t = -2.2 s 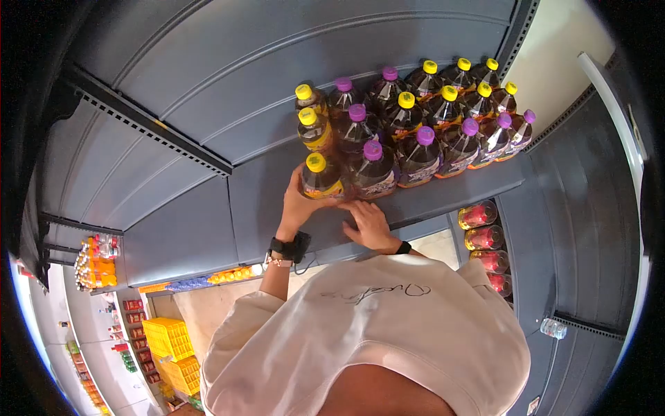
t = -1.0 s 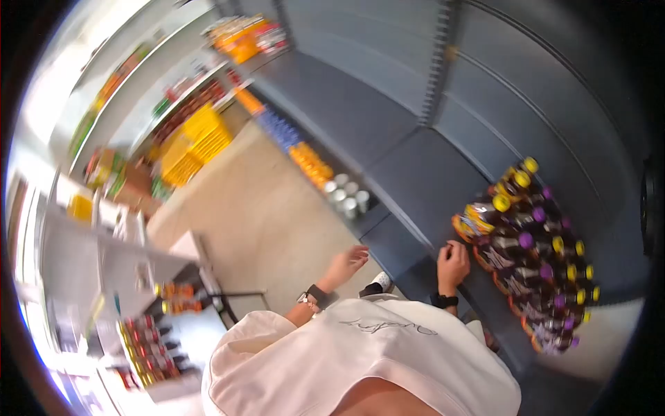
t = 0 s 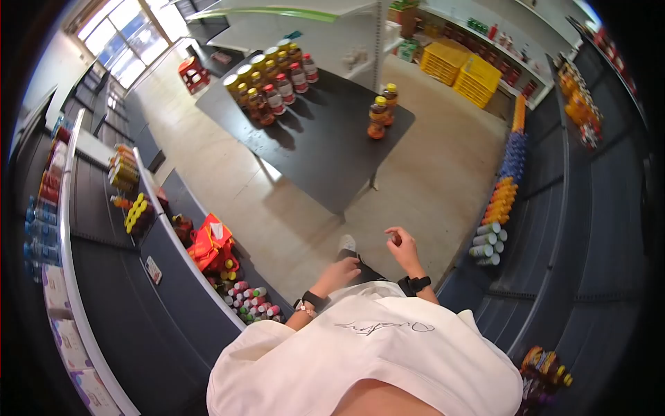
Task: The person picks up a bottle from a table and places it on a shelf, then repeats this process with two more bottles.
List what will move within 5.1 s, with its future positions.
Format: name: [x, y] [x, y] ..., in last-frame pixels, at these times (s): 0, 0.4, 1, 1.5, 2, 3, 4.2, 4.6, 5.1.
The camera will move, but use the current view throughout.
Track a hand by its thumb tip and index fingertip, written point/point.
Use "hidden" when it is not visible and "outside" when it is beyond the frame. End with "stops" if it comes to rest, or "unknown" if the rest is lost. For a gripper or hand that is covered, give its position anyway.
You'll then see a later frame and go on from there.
small yellow-capped iced tea bottle: [378, 118] [378, 118] [378, 118] [378, 118] [371, 123] [390, 211] [479, 332] [553, 323] [565, 343]
left hand: [359, 272]/[357, 262] [298, 245]/[296, 237] [285, 207]/[283, 199] [326, 163]/[331, 159] [346, 126]/[353, 117] [380, 215]/[393, 207] [471, 339]/[488, 330] [546, 330]/[558, 323] [561, 345]/[570, 341]
right hand: [391, 240]/[389, 232] [321, 205]/[315, 199] [296, 172]/[293, 169] [370, 132]/[388, 125] [362, 124]/[378, 119] [375, 213]/[394, 220] [469, 336]/[482, 344] [544, 328]/[548, 339] [529, 326]/[540, 332]

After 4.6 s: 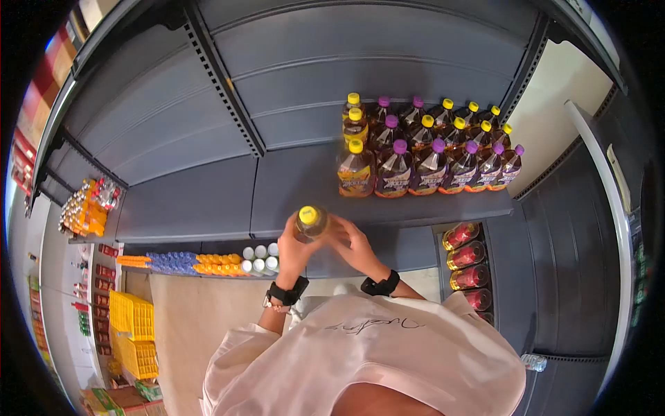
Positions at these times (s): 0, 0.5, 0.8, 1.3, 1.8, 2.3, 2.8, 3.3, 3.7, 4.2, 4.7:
large yellow-capped iced tea bottle: [355, 171] [355, 171] [355, 171] [355, 171] [360, 172] [356, 175] [351, 200] [354, 219] [357, 337] outside outside
small yellow-capped iced tea bottle: [311, 224] [315, 156] [324, 130] [331, 125] stops
left hand: [326, 236]/[306, 214] [321, 163]/[309, 147] [330, 134]/[319, 121] [337, 129]/[325, 116] [362, 161]/[352, 143] [364, 156]/[348, 145] [359, 180]/[346, 171] [362, 200]/[350, 196] [362, 346]/[349, 347] outside outside
right hand: [326, 243]/[332, 217] [327, 234]/[324, 211] [327, 239]/[322, 211] [328, 244]/[317, 213] [328, 247]/[323, 221] [344, 234]/[338, 229] [366, 223]/[371, 191] [373, 236]/[369, 200] [385, 357]/[358, 335] outside outside

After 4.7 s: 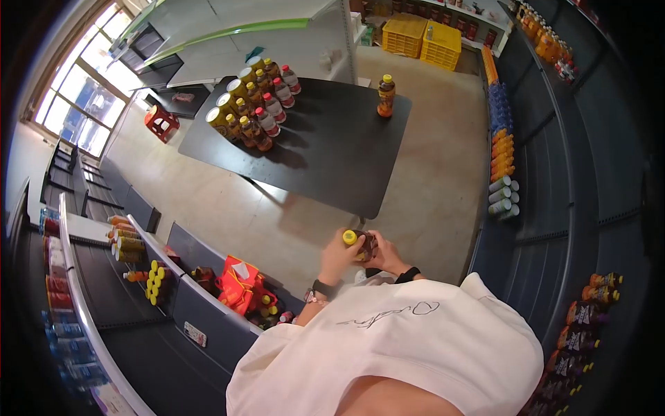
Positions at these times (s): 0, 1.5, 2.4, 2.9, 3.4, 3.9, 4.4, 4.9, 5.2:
large yellow-capped iced tea bottle: [359, 246] [357, 88] stops
left hand: [363, 239]/[348, 231] [361, 81]/[354, 76] [358, 99]/[339, 94] [374, 206]/[380, 192] [428, 237]/[426, 234] [459, 243]/[456, 243] [522, 250]/[520, 252] [576, 284]/[577, 285] [593, 292]/[601, 282]
right hand: [357, 262]/[367, 233] [357, 85]/[366, 82] [347, 172]/[354, 164] [408, 289]/[409, 292] [387, 347]/[384, 348] [442, 320]/[438, 322] [522, 284]/[522, 283] [569, 301]/[570, 301] [582, 293]/[587, 294]

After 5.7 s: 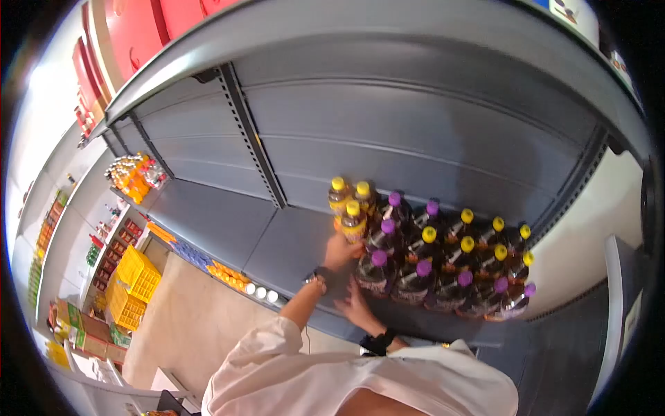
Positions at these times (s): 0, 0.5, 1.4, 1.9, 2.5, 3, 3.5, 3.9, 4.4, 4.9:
small yellow-capped iced tea bottle: [353, 225] [314, 306] outside outside outside outside outside stops
left hand: [363, 243]/[352, 232] [331, 318]/[319, 307] outside outside outside outside outside outside outside outside
right hand: [335, 301]/[350, 273] [328, 334]/[331, 304] outside outside outside outside outside outside outside outside

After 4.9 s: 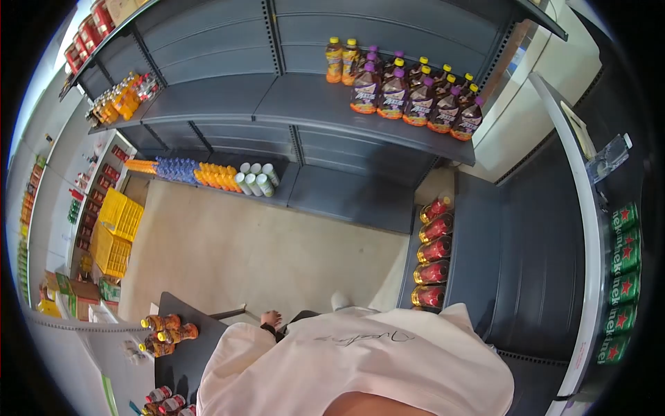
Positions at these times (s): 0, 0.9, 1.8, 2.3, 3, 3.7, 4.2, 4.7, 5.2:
small yellow-capped iced tea bottle: [334, 60] [334, 60] [335, 63] [333, 87] [349, 176] [296, 230] [265, 340] [271, 384] [243, 377]
left hand: [275, 309]/[280, 310] [317, 152]/[321, 152] [339, 69]/[329, 65] [338, 100]/[327, 94] [353, 197]/[342, 197] [316, 243]/[295, 242] [289, 345]/[266, 340] [290, 383]/[265, 382] [261, 376]/[242, 377]
right hand: [400, 309]/[402, 310] [342, 146]/[340, 143] [332, 110]/[332, 107] [332, 110]/[343, 98] [354, 187]/[348, 179] [308, 240]/[296, 234] [284, 344]/[266, 334] [287, 386]/[266, 375] [259, 380]/[242, 371]

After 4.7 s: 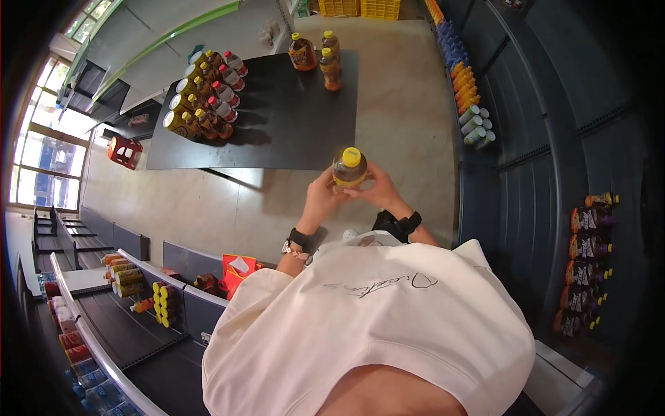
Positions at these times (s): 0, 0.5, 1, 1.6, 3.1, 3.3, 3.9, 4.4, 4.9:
small yellow-capped iced tea bottle: [349, 172] [333, 137] [331, 91] [328, 78] [332, 80] [332, 80] [332, 80] [332, 80] hidden
left hand: [351, 193]/[344, 164] [339, 160]/[330, 140] [331, 106]/[323, 95] [329, 92]/[323, 82] [307, 176]/[304, 164] [311, 178]/[304, 168] [449, 173]/[446, 174] [552, 174]/[557, 169] [533, 174]/[531, 170]
right hand: [347, 190]/[352, 165] [335, 158]/[338, 139] [330, 104]/[333, 87] [329, 89]/[333, 73] [400, 240]/[402, 240] [407, 246]/[408, 246] [484, 241]/[484, 240] [559, 208]/[562, 209] [554, 205]/[557, 205]

